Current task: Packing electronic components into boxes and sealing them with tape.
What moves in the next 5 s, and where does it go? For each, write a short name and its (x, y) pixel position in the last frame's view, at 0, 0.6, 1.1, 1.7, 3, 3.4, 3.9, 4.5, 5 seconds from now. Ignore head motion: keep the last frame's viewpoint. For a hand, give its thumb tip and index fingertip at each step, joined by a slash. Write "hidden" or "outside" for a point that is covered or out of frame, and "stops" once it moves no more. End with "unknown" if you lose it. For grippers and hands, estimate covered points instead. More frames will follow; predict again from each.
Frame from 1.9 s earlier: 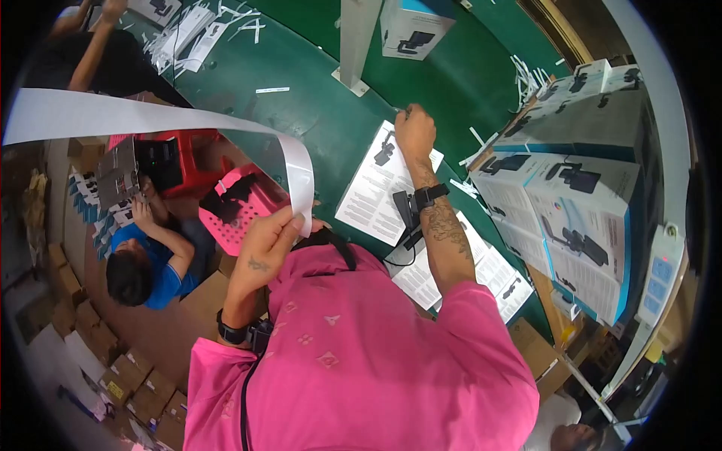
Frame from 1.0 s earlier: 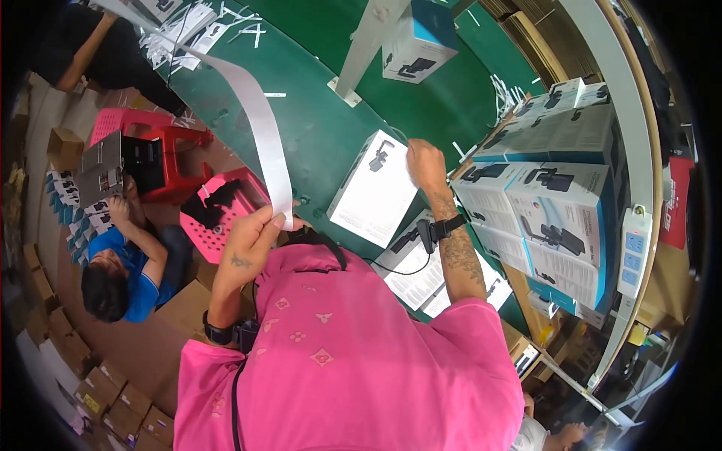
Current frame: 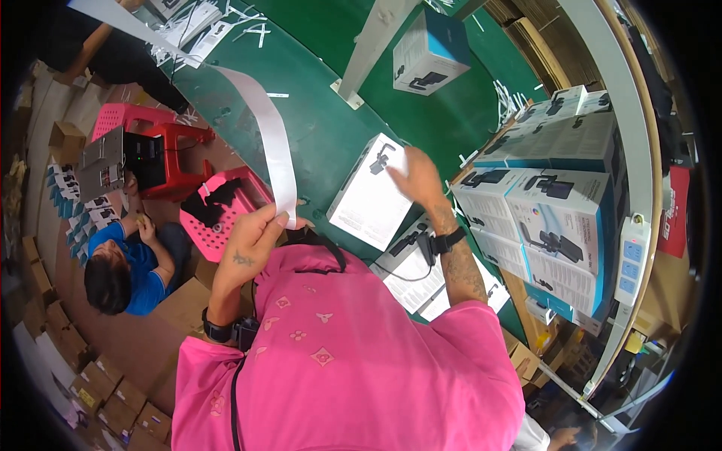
long white sticker backing strip: (262, 113) (240, 121) (230, 135) (263, 133) (246, 115) (261, 131) (268, 128) (261, 112) (226, 69)
white and teal product box: (376, 192) (375, 208) (350, 219) (364, 181) (364, 181) (361, 188) (361, 191) (358, 196) (391, 225)
left hand: (282, 219)/(294, 205) (265, 223)/(280, 210) (250, 219)/(262, 204) (262, 236)/(264, 190) (312, 238)/(316, 226) (283, 234)/(285, 223) (286, 233)/(289, 219) (284, 228)/(288, 216) (273, 200)/(276, 196)
right hand: (389, 170)/(405, 148) (397, 202)/(422, 209) (304, 244)/(292, 189) (326, 157)/(343, 130) (349, 221)/(337, 211) (394, 134)/(393, 130) (385, 137)/(384, 135) (344, 174)/(381, 137) (377, 199)/(414, 183)

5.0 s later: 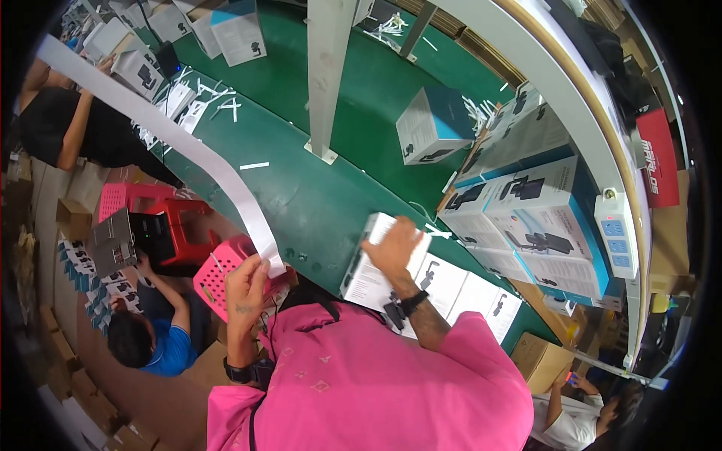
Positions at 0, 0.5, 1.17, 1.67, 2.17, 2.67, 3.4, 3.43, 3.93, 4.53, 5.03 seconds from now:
long white sticker backing strip: (203, 158) (184, 162) (176, 98) (172, 121) (170, 188) (195, 177) (216, 170) (216, 169) (254, 116) (244, 145) (236, 166)
white and teal product box: (381, 265) (372, 278) stops
white and teal product box: (434, 126) (428, 128) (374, 184) (336, 210) (330, 207) stops
left hand: (266, 264)/(269, 260) (256, 254)/(258, 249) (237, 253)/(241, 245) (221, 275)/(224, 266) (208, 283)/(209, 270) (215, 281)/(217, 259) (231, 273)/(243, 258) (233, 273)/(244, 256) (277, 274)/(281, 261) (276, 268)/(278, 265) (279, 274)/(281, 269)
right hand: (368, 242)/(399, 219) (415, 124)/(452, 122) (383, 173)/(396, 124) (329, 184)/(342, 148) (314, 198)/(332, 166) (299, 241)/(301, 197) (280, 262)/(267, 240) (271, 267)/(256, 246) (292, 262)/(280, 248) (298, 260)/(287, 244) (305, 262)/(288, 252)

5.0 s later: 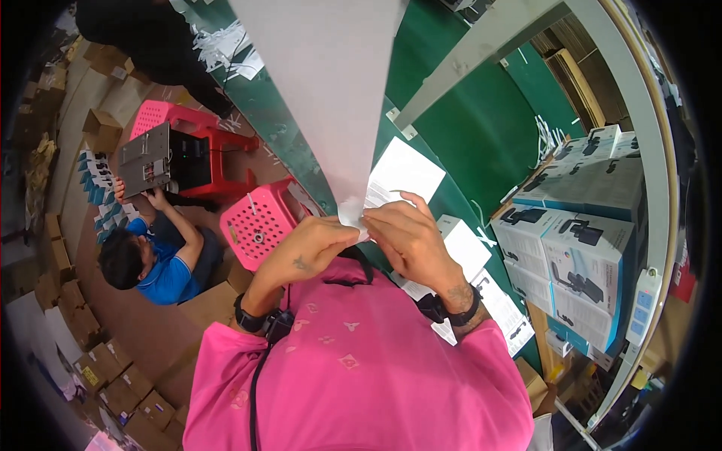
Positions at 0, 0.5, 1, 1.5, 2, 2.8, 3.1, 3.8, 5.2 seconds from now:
long white sticker backing strip: (336, 113) (241, 121) (234, 140) (225, 139) (328, 102) (347, 120) (305, 130) (338, 111) (355, 95)
white and teal product box: (404, 180) (391, 195) (390, 197) (389, 198) (386, 199) (342, 244) (362, 229) (398, 185) (391, 191)
left hand: (351, 242)/(355, 237) (331, 216)/(342, 207) (337, 209)/(349, 206) (334, 212)/(347, 209) (323, 211)/(337, 203) (308, 239)/(325, 238) (288, 232)/(306, 234) (292, 240)/(306, 228) (330, 201)/(341, 193)
right hand: (382, 236)/(369, 222) (439, 157)/(438, 153) (429, 158)/(428, 157) (420, 168)/(423, 162) (390, 181)/(418, 162) (393, 220)/(391, 210) (357, 231)/(362, 175) (382, 189)/(426, 169) (438, 146)/(435, 138)

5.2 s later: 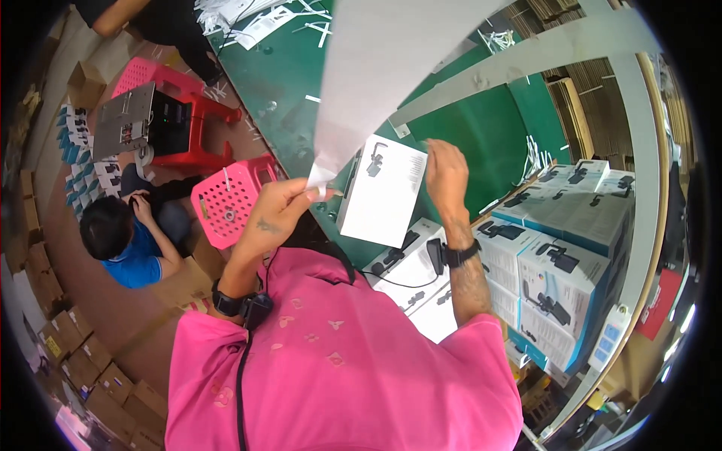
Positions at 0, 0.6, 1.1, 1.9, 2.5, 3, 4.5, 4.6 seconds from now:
long white sticker backing strip: (363, 85) (339, 86) (323, 85) (329, 79) (331, 66) (244, 67) (165, 69) (166, 70)
white and teal product box: (382, 191) (379, 189) (379, 189) (377, 190) (379, 194) (394, 238) (441, 290) (441, 290)
white and teal product box: (405, 24) (405, 24) (405, 24) (405, 24) (405, 24) (405, 24) (477, 82) (478, 85)
left hand: (318, 192)/(329, 184) (319, 190)/(328, 181) (319, 188)/(330, 180) (322, 188)/(333, 180) (314, 190)/(325, 183) (313, 184)/(322, 177) (287, 199)/(289, 192) (290, 201)/(292, 193)
right hand: (434, 151)/(432, 143) (410, 146)/(407, 137) (407, 150)/(405, 142) (380, 161)/(398, 145) (363, 161)/(390, 139) (375, 186)/(406, 180) (481, 101)/(493, 53) (480, 104)/(491, 56)

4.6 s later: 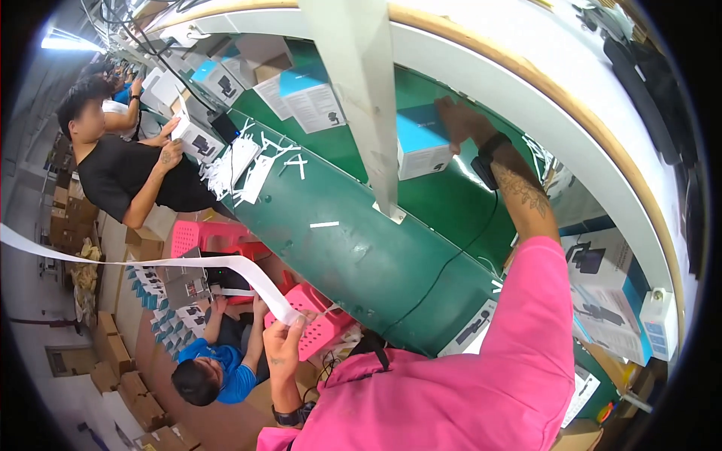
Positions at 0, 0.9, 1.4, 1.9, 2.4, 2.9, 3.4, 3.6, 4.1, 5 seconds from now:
long white sticker backing strip: (186, 263) (237, 250) (297, 297) (310, 311) (291, 298) (308, 277) (311, 285) (297, 289) (278, 288) (282, 288)
white and teal product box: (422, 142) (424, 291) (389, 346) (389, 346) (389, 346) (389, 346) (389, 346) (389, 346) (416, 297) (414, 298)
left hand: (302, 321)/(305, 314) (318, 346)/(323, 328) (337, 378)/(341, 350) (334, 386)/(350, 366) (348, 377)/(351, 368) (361, 371)/(368, 366) (369, 375)/(378, 367) (338, 365)/(350, 355) (324, 362)/(337, 352) (329, 360)/(341, 351)
right hand: (446, 150)/(429, 97) (449, 260)/(451, 251) (334, 354)/(329, 305) (332, 360)/(334, 303) (362, 372)/(346, 368) (378, 367)/(361, 355) (392, 365)/(376, 359) (444, 275)/(438, 266) (441, 245)/(441, 242) (416, 286)/(439, 246)

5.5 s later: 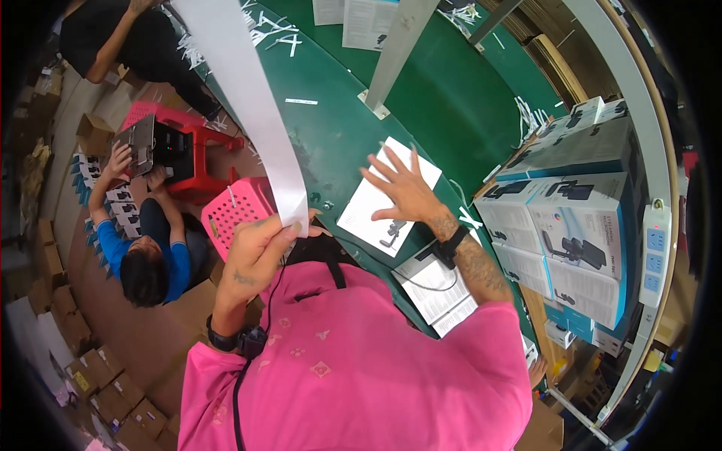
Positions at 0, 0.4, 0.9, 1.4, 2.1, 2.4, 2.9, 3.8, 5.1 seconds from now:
long white sticker backing strip: (257, 113) (258, 127) (246, 136) (233, 136) (293, 94) (319, 77) (269, 128) (254, 146) (223, 125)
white and teal product box: (389, 197) (390, 200) (387, 218) (393, 178) (361, 195) (361, 195) (361, 195) (377, 186) (384, 192)
left hand: (294, 229)/(308, 215) (283, 234)/(299, 217) (245, 243)/(264, 227) (247, 242)/(263, 204) (300, 236)/(317, 203) (306, 237)/(320, 214) (279, 223)/(293, 205) (276, 221)/(285, 203) (253, 173)/(260, 157)
right hand: (374, 220)/(365, 170) (368, 172)/(382, 145) (395, 191)/(422, 161) (368, 135)/(390, 123) (321, 213)/(303, 190) (351, 223)/(320, 197) (418, 118)/(414, 112) (398, 145)/(395, 137) (351, 161)/(380, 141)

